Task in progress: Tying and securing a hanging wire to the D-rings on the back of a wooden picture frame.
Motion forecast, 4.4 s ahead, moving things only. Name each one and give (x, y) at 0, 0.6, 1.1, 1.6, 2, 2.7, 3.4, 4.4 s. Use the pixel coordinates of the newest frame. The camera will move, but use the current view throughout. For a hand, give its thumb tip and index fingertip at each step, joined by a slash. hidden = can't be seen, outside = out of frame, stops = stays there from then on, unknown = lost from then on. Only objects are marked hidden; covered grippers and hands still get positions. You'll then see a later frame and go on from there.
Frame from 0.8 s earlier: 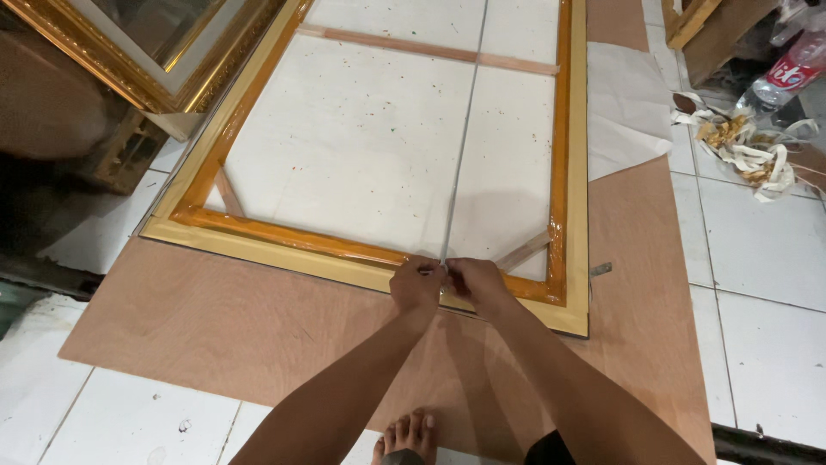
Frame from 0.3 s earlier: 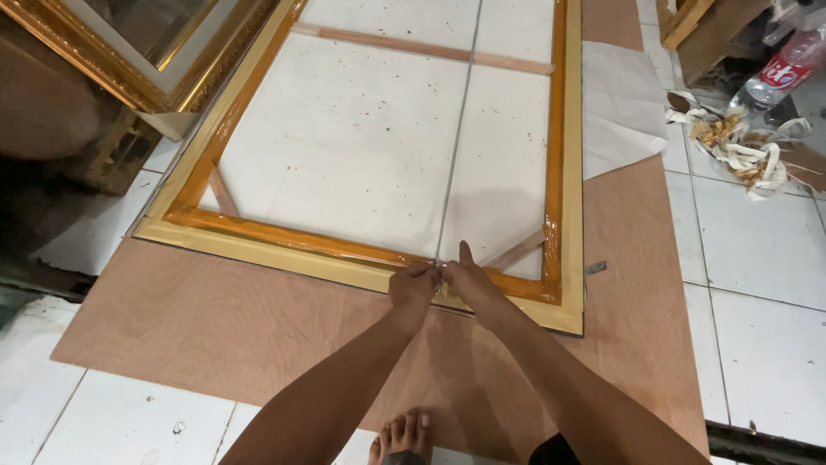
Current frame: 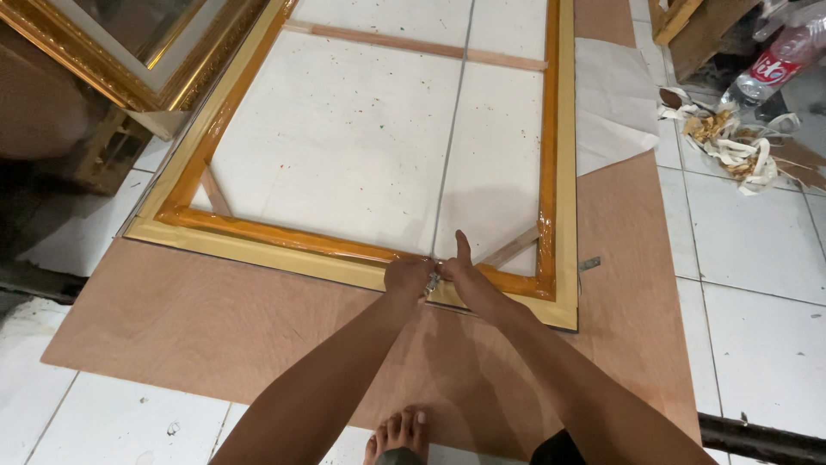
right hand: (444, 273)/(459, 235) (447, 269)/(470, 265) (439, 274)/(460, 268) (436, 268)/(461, 267) (442, 275)/(466, 267) (440, 270)/(462, 261) (452, 272)/(447, 267) (444, 279)/(449, 265)

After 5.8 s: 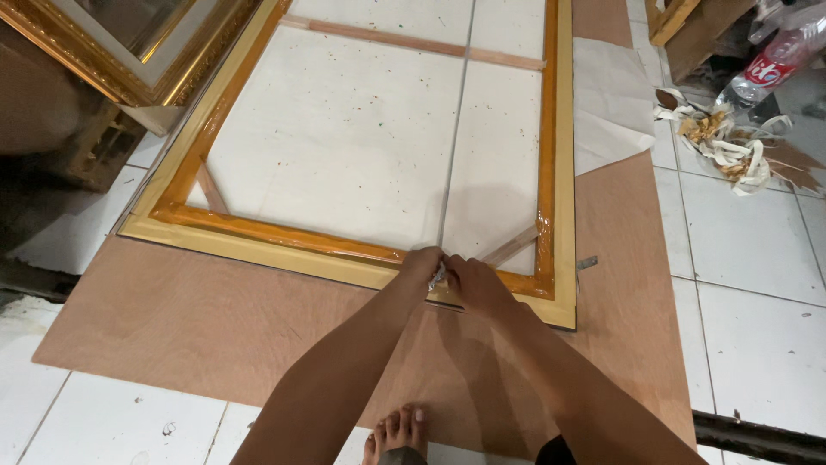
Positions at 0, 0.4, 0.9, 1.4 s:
left hand: (447, 264)/(445, 267) (448, 259)/(447, 262) (436, 276)/(447, 262) (442, 281)/(446, 261)

